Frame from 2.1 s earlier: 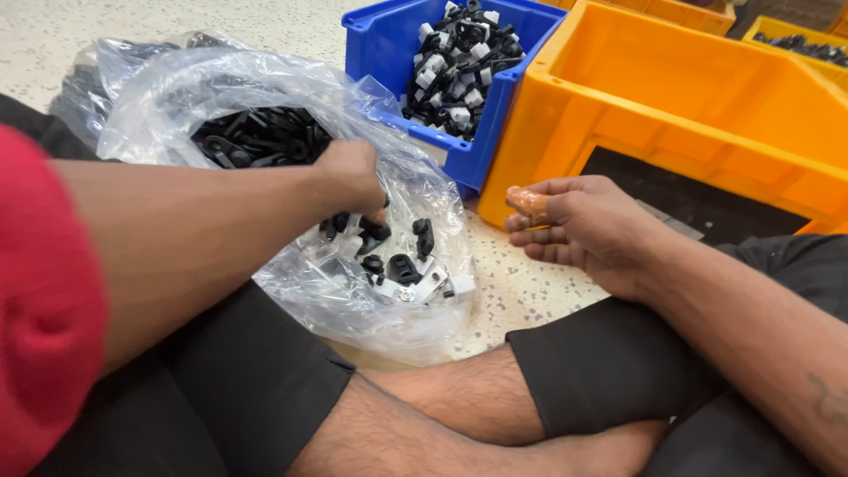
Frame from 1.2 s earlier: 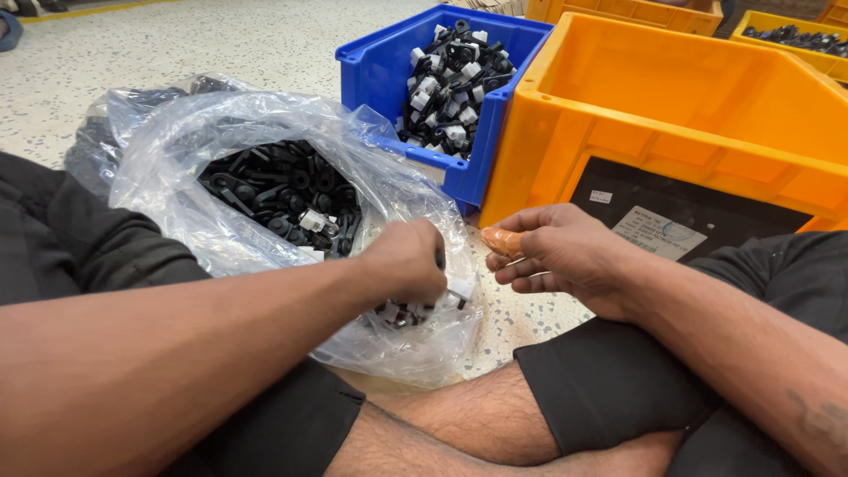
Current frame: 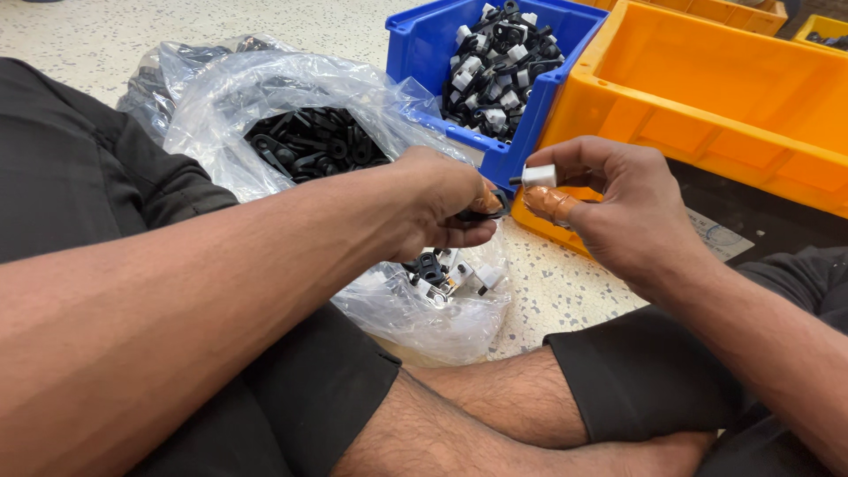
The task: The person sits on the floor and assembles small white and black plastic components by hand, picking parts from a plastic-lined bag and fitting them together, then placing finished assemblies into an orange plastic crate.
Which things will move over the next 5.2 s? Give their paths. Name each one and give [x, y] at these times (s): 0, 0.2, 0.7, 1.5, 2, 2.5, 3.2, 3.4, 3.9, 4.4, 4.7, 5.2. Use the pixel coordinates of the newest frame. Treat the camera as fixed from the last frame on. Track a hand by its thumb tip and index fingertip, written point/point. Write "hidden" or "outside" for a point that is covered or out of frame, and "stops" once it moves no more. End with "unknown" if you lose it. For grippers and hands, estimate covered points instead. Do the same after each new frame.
white plastic switch with metal tab: [538, 176] [536, 183] [547, 160] [542, 211] [554, 163] [544, 136] [552, 160] [557, 171] [553, 199] [516, 171] [495, 155] [517, 155]
black rubber cover: [482, 211] [491, 208] [518, 144] [543, 188] [530, 182] [521, 144] [543, 183] [551, 193] [540, 216] [532, 192] [526, 178] [541, 197]
left hand: [501, 195]/[498, 203] [500, 187]/[501, 197] [526, 164]/[516, 161] [543, 175]/[524, 187] [518, 186]/[523, 177] [526, 140]/[533, 141] [540, 142]/[548, 160] [551, 141]/[561, 159] [549, 170]/[552, 185] [548, 155]/[542, 175] [527, 162]/[539, 169] [534, 161]/[548, 180]
right hand: [532, 200]/[531, 168] [528, 203]/[526, 174] [544, 178]/[543, 158] [564, 192]/[544, 197] [576, 185]/[553, 167] [564, 168]/[547, 155] [581, 165]/[556, 151] [581, 126]/[549, 144] [566, 148]/[541, 145] [563, 165]/[545, 170] [550, 143]/[531, 162] [551, 158]/[535, 165]

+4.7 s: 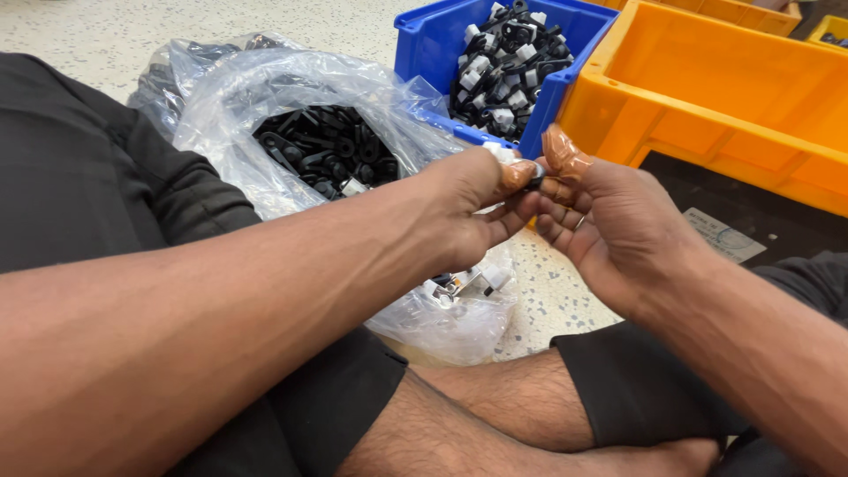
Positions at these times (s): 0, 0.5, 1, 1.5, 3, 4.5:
white plastic switch with metal tab: [501, 155] [524, 156] [545, 165] [522, 177] hidden hidden
black rubber cover: [533, 179] [548, 198] [566, 201] [543, 215] hidden hidden
white plastic switch with metal tab: hidden hidden hidden hidden [413, 209] [553, 180]
left hand: [534, 163]/[545, 170] [541, 161]/[554, 182] [558, 175]/[569, 191] [544, 199]/[544, 200] [415, 244]/[420, 210] [499, 190]/[495, 202]
right hand: [557, 144]/[538, 163] [558, 159]/[542, 166] [569, 153]/[547, 150] [542, 170]/[520, 173] [560, 206]/[552, 218] [547, 198]/[542, 167]

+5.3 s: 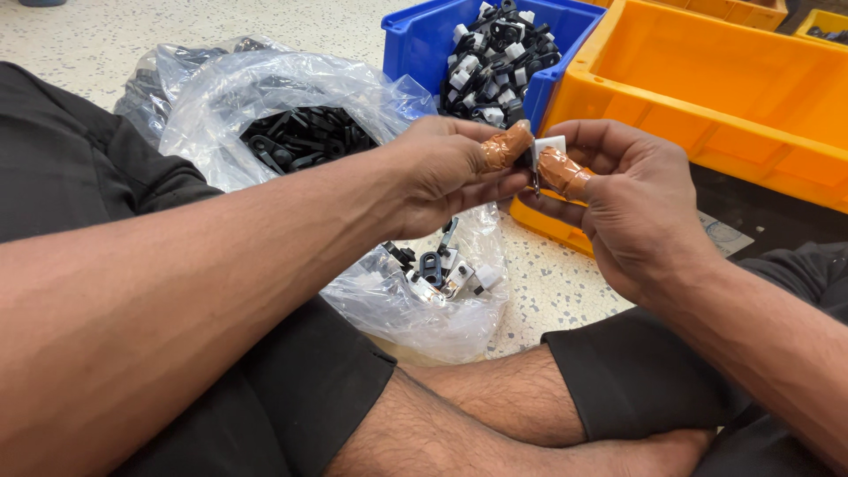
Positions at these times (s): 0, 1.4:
white plastic switch with metal tab: [550, 148] [527, 147]
black rubber cover: [525, 148] [522, 181]
right hand: [553, 161]/[546, 147] [554, 170]/[536, 164]

